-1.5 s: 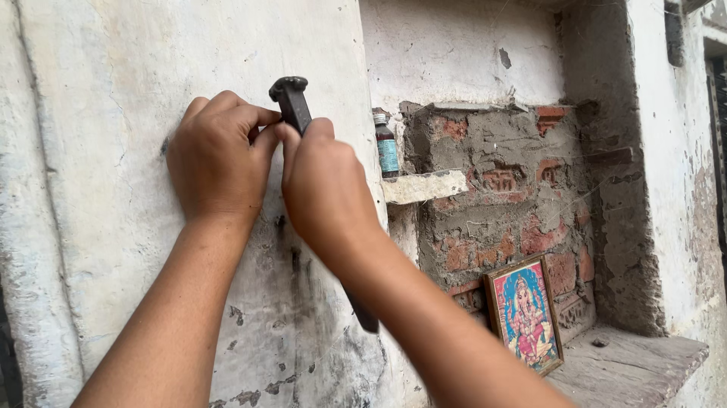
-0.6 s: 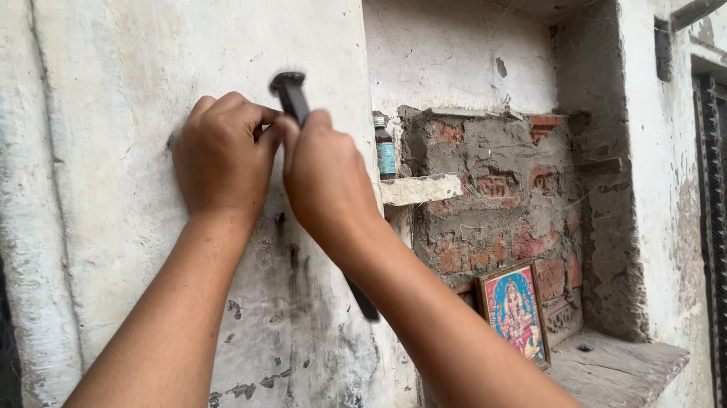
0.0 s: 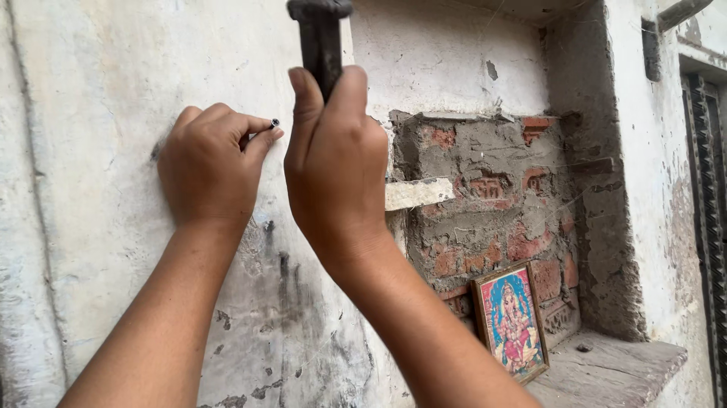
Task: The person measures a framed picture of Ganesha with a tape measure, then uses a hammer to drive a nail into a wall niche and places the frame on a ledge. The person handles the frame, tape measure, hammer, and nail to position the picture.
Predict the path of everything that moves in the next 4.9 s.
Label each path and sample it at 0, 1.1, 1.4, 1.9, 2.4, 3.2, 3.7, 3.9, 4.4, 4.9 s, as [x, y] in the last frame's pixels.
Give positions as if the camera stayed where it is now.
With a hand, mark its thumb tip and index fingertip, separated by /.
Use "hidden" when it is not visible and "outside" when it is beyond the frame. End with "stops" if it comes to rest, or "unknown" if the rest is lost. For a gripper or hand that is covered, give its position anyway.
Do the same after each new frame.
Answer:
dark iron chisel used as a hammer: [336, 153] [326, 163] [323, 175] [331, 140] [325, 142] [324, 153] [324, 144] [334, 142] [362, 127] [359, 123]
small dark nail: [266, 128] [267, 121] [267, 123] [265, 120] [295, 99] stops
left hand: [277, 134]/[264, 137] [273, 126]/[259, 135] [272, 127]/[257, 134] [269, 128]/[258, 126] [253, 157]/[225, 118] [269, 156]/[236, 76] [262, 141]/[234, 76] [266, 133]/[239, 69] [301, 119]/[276, 61] [303, 117]/[276, 59]
right hand: [294, 97]/[306, 120] [277, 102]/[295, 127] [277, 104]/[295, 130] [278, 54]/[302, 91] [263, 66]/[292, 96] [264, 72]/[294, 97] [264, 62]/[294, 88] [278, 60]/[302, 87] [310, 50]/[339, 76] [314, 49]/[335, 75]

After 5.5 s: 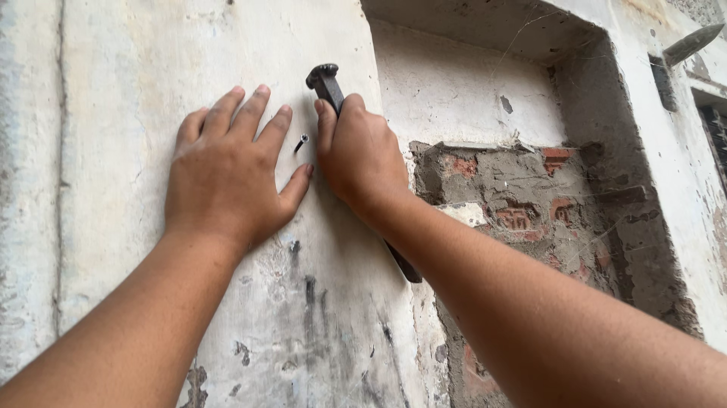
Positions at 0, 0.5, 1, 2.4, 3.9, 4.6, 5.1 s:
dark iron chisel used as a hammer: [366, 177] [368, 176] [365, 178] [364, 183] [358, 252] [346, 238] [349, 242]
small dark nail: [301, 143] [301, 143] [301, 143] [303, 154] [303, 162] [304, 166] [306, 170]
left hand: [304, 166]/[283, 108] [305, 162]/[285, 113] [302, 163]/[283, 119] [301, 168]/[294, 164] [307, 173]/[295, 172] [303, 170]/[293, 179] [305, 177]/[291, 178]
right hand: [318, 101]/[338, 128] [320, 101]/[342, 127] [319, 103]/[338, 128] [321, 113]/[342, 137] [326, 166]/[337, 195] [306, 172]/[332, 194] [310, 173]/[334, 191]

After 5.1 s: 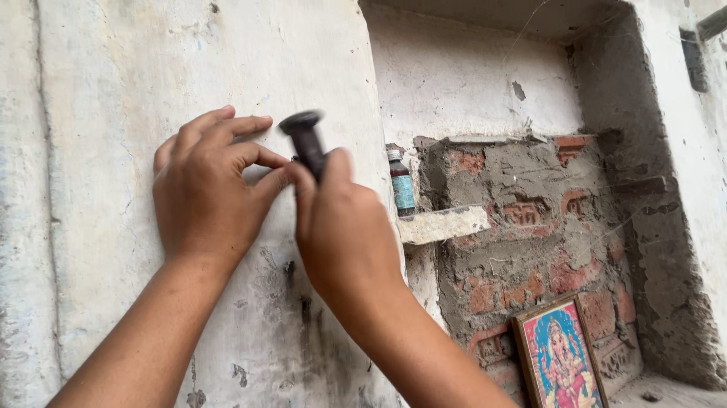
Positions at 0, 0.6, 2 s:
dark iron chisel used as a hammer: [338, 240] [350, 230] [352, 190]
right hand: [292, 168]/[320, 185] [301, 160]/[327, 176] [289, 115]/[318, 139]

